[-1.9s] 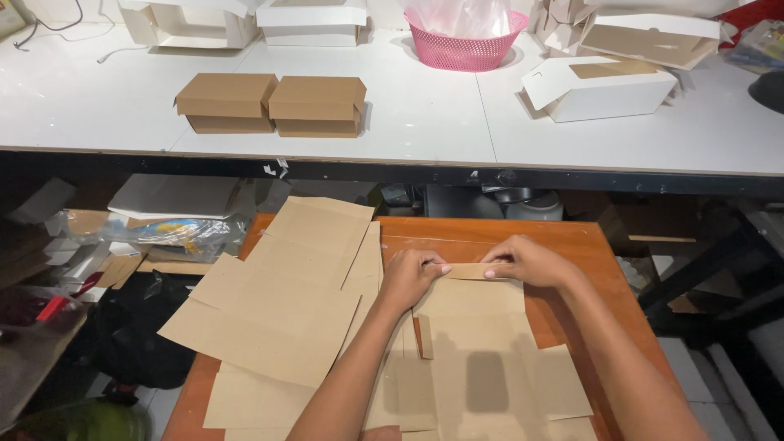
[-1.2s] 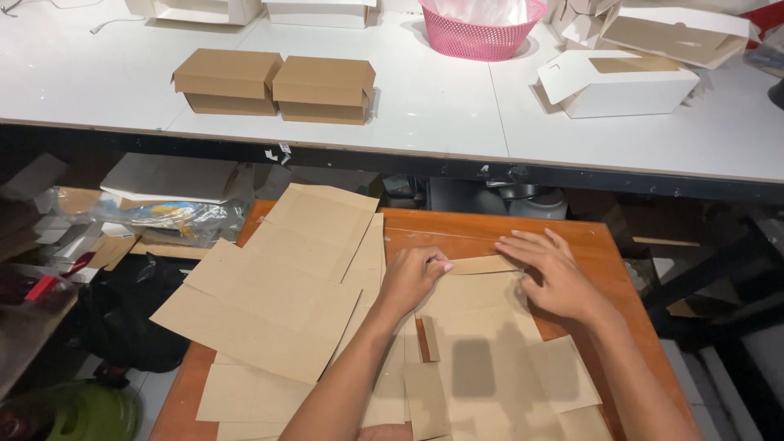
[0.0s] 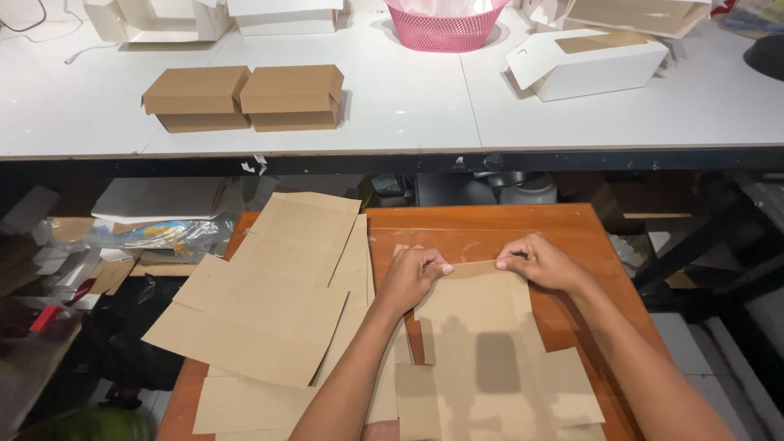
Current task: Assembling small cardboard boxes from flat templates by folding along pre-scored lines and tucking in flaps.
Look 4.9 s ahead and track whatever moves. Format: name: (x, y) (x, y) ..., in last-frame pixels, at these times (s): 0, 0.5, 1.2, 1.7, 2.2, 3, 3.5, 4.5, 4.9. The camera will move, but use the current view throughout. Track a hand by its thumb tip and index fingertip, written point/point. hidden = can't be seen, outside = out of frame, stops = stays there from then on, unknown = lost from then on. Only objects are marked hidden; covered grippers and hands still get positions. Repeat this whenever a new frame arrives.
brown cardboard box template: (488, 358) (496, 372) (484, 371) (477, 372) (474, 370) (476, 373) (477, 350) (496, 390) (491, 391)
left hand: (449, 267)/(447, 274) (474, 401)/(467, 353) (473, 404)/(444, 365) (463, 345)/(455, 308) (463, 345)/(450, 302) (450, 372)/(470, 307) (431, 253)/(431, 257) (474, 379)/(481, 342) (475, 369)/(468, 324)
right hand: (491, 267)/(492, 274) (517, 312)/(503, 304) (507, 348)/(489, 332) (471, 318)/(463, 311) (462, 313)/(457, 296) (544, 328)/(538, 295) (474, 402)/(474, 369) (532, 413)/(525, 408) (468, 359)/(471, 322)

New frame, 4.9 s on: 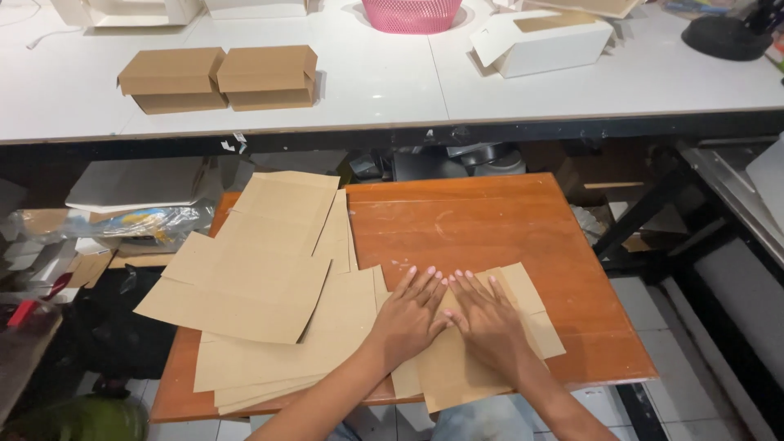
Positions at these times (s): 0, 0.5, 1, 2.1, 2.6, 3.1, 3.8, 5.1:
brown cardboard box template: (468, 336) (472, 335) (477, 333) (473, 304) (465, 299) (461, 293) (459, 279) (463, 315)
left hand: (453, 317)/(446, 279) (452, 321)/(443, 281) (425, 405)/(479, 361) (391, 397)/(412, 367) (399, 364)/(414, 359) (401, 366)/(431, 342) (459, 368)/(456, 323) (382, 374)/(409, 387)
right hand: (447, 311)/(449, 279) (496, 290)/(487, 274) (578, 271)/(545, 260) (529, 398)/(519, 372) (541, 381)/(527, 362) (510, 371)/(502, 360) (460, 368)/(456, 329) (578, 405)/(547, 385)

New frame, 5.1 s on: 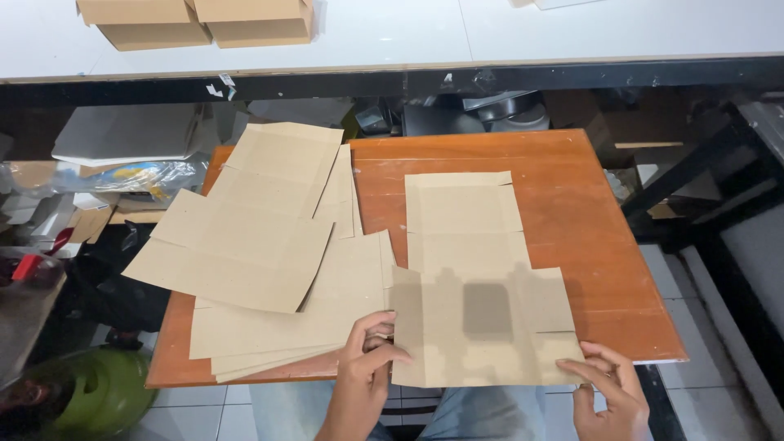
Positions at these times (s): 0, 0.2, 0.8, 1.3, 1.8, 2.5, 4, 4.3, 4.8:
brown cardboard box template: (473, 288) (478, 288) (477, 284) (474, 275) (473, 258) (478, 253) (489, 251) (492, 287) (500, 295)
left hand: (382, 350)/(412, 365) (418, 365)/(434, 338) (403, 341)/(427, 316) (440, 388)/(419, 328) (436, 309)/(408, 277) (439, 291)/(411, 241) (446, 285)/(436, 241) (430, 277)/(418, 230) (395, 266)/(456, 247)
right hand: (593, 385)/(561, 364) (558, 361)/(559, 363) (541, 349)/(550, 331) (542, 321)/(545, 329) (529, 266)/(543, 333) (555, 291)/(560, 259) (552, 279)/(548, 245) (559, 271)/(566, 251) (595, 270)/(542, 252)

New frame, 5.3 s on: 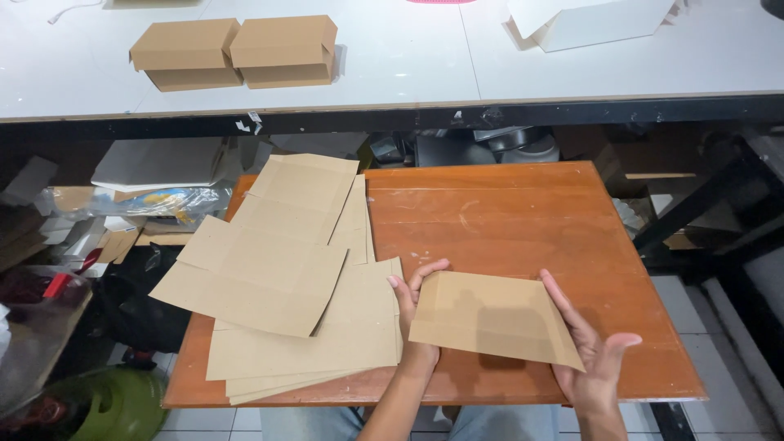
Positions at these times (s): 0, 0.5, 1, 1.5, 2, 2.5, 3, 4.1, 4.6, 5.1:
left hand: (389, 276)/(447, 265) (426, 277)/(446, 268) (414, 340)/(438, 304) (424, 343)/(428, 316) (406, 337)/(415, 323) (421, 331)/(413, 308) (427, 348)/(421, 310) (424, 327)/(426, 301) (420, 328)/(428, 309) (441, 333)/(430, 298)
right hand: (638, 335)/(542, 278) (526, 353)/(544, 274) (518, 356)/(546, 269) (521, 345)/(531, 277) (521, 338)/(527, 275) (521, 342)/(533, 274) (521, 342)/(535, 275) (522, 341)/(537, 274) stops

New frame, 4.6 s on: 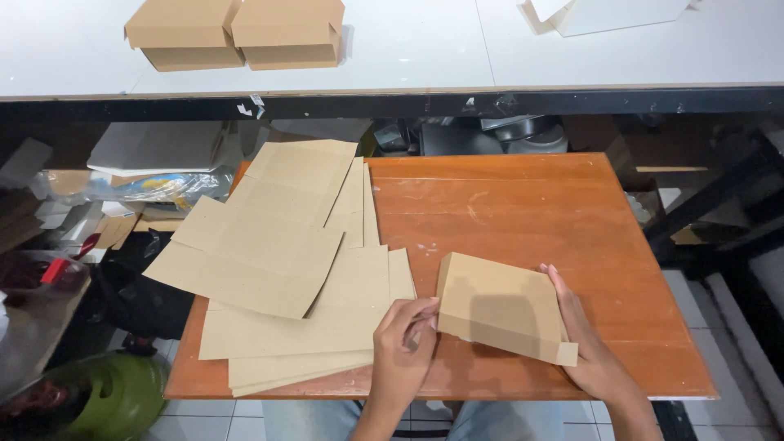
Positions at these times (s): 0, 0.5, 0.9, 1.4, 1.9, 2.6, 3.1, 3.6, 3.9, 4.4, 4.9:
brown cardboard box template: (501, 306) (502, 307) (499, 307) (506, 300) (508, 297) (502, 293) (505, 294) (503, 293) (498, 286) (490, 285) (489, 280)
left hand: (429, 322)/(437, 303) (451, 328)/(439, 291) (451, 340)/(465, 271) (463, 336)/(468, 277) (467, 337)/(465, 278) (463, 335)/(457, 275) (466, 335)/(458, 276) (464, 337)/(456, 278) (462, 332)/(449, 273) (462, 332)/(440, 254) (467, 332)/(435, 251)
right hand: (536, 338)/(548, 269) (540, 336)/(547, 266) (543, 331)/(551, 284) (575, 337)/(578, 325) (574, 334)/(579, 316) (575, 326)/(585, 317) (572, 327)/(574, 304) (582, 323)/(588, 308) (576, 313)/(585, 317) (570, 307)/(565, 297) (566, 309)/(558, 282)

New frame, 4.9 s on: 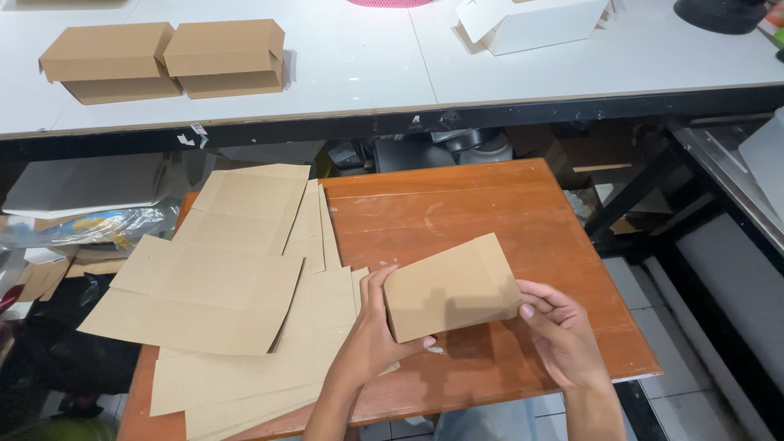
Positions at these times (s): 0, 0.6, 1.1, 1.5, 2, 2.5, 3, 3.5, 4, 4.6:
left hand: (435, 344)/(396, 266) (435, 344)/(397, 269) (440, 347)/(399, 266) (437, 343)/(399, 267) (439, 350)/(407, 272) stops
right hand: (523, 308)/(515, 283) (523, 296)/(524, 280) (528, 284)/(506, 300) (516, 297)/(515, 277) (518, 315)/(531, 287) (511, 341)/(515, 310) (517, 332)/(515, 303) (522, 328)/(527, 299) (511, 323)/(510, 326) (522, 328)/(514, 315)

